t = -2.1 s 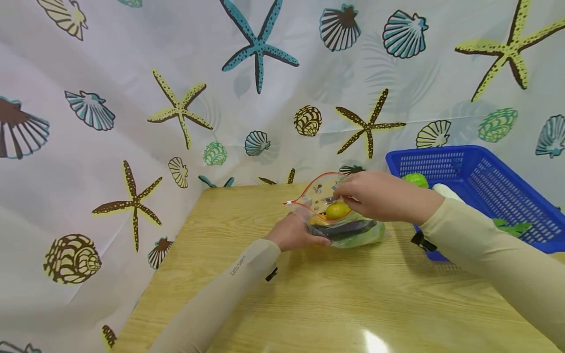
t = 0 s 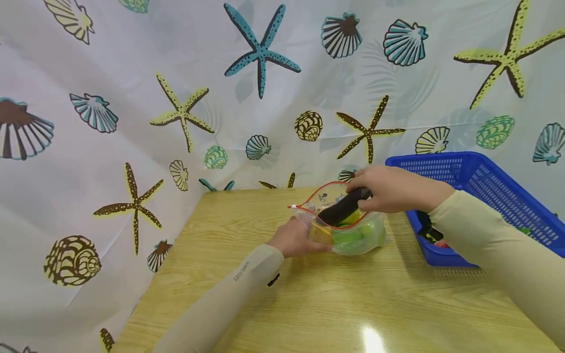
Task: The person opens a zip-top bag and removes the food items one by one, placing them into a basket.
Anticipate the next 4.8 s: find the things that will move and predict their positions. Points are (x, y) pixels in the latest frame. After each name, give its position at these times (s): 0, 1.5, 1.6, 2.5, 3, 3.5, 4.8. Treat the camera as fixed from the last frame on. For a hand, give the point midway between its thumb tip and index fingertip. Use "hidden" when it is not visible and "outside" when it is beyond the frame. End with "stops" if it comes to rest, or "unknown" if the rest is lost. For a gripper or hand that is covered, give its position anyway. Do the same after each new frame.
dark purple eggplant: (343, 207) hidden (490, 220) stops
yellow potato: (351, 217) (351, 217) (351, 217) (351, 217) (351, 217) (336, 216) (336, 220)

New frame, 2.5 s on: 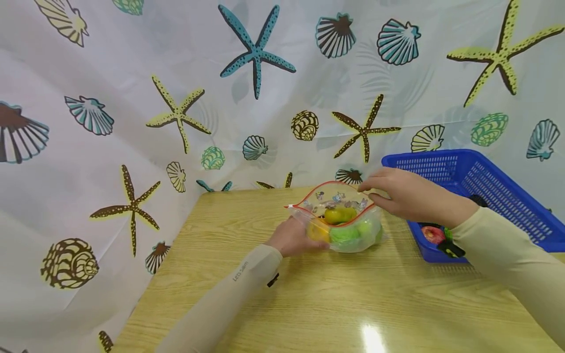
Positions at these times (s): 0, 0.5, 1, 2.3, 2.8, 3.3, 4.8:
yellow potato: (340, 215) (340, 215) (330, 214) (332, 219) (331, 215) (331, 203) (421, 215)
left hand: (321, 229) (322, 223) (321, 228) (321, 235) (321, 240) stops
right hand: (361, 196) (337, 217) (339, 216) (333, 218) (329, 214) (336, 198) (410, 200)

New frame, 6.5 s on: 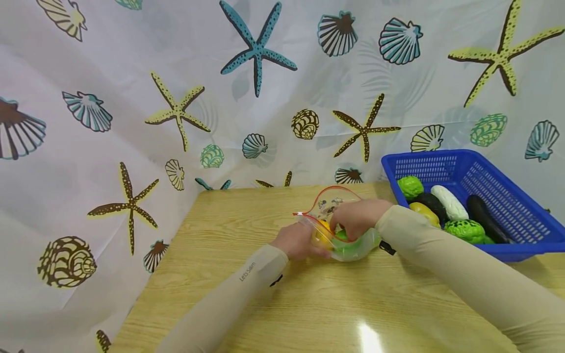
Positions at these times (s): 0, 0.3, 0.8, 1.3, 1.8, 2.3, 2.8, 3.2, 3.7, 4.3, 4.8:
round green artichoke: (344, 237) (343, 240) (342, 234) (350, 204) (413, 189) (452, 206) (454, 210) (458, 214) stops
right hand: (342, 234) (343, 238) (339, 232) (347, 200) (407, 186) (439, 197) (401, 198) (345, 211) (342, 234) (344, 231) (347, 230)

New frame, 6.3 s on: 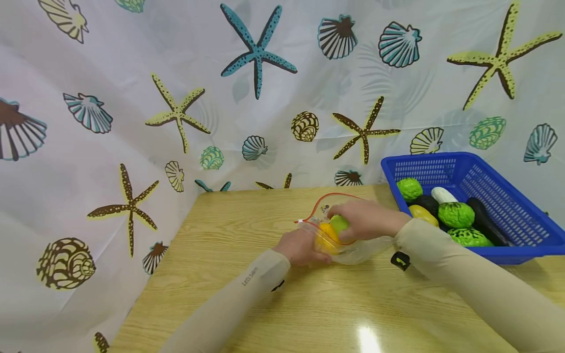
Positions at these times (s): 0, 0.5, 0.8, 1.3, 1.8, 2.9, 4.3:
green pear: (340, 225) (379, 206) (426, 195) (446, 191) (414, 189) stops
small yellow-orange pumpkin: (328, 238) (328, 238) (328, 238) (328, 238) (328, 238) (327, 240) (337, 232)
left hand: (325, 241) (324, 243) (324, 243) (323, 244) (324, 247) (323, 249) (319, 253)
right hand: (333, 225) (370, 200) (411, 190) (430, 188) (420, 198) (327, 231) (336, 229)

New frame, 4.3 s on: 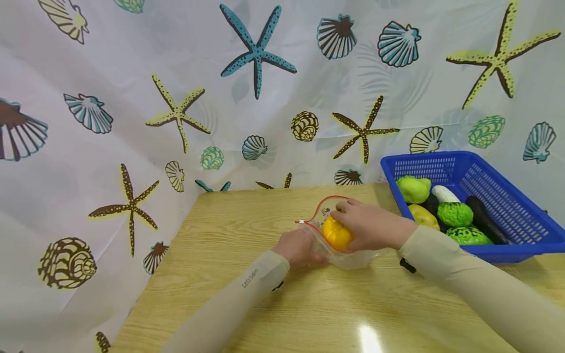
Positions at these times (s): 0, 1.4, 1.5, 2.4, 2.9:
clear zip-top bag with red seal: (338, 236) (344, 230) (345, 230) (339, 221) (334, 226)
small yellow-orange pumpkin: (337, 231) (453, 190) (455, 189) stops
left hand: (319, 252) (320, 252) (321, 252) (317, 221) (297, 213)
right hand: (336, 228) (442, 180) (438, 182) (358, 208) (358, 227)

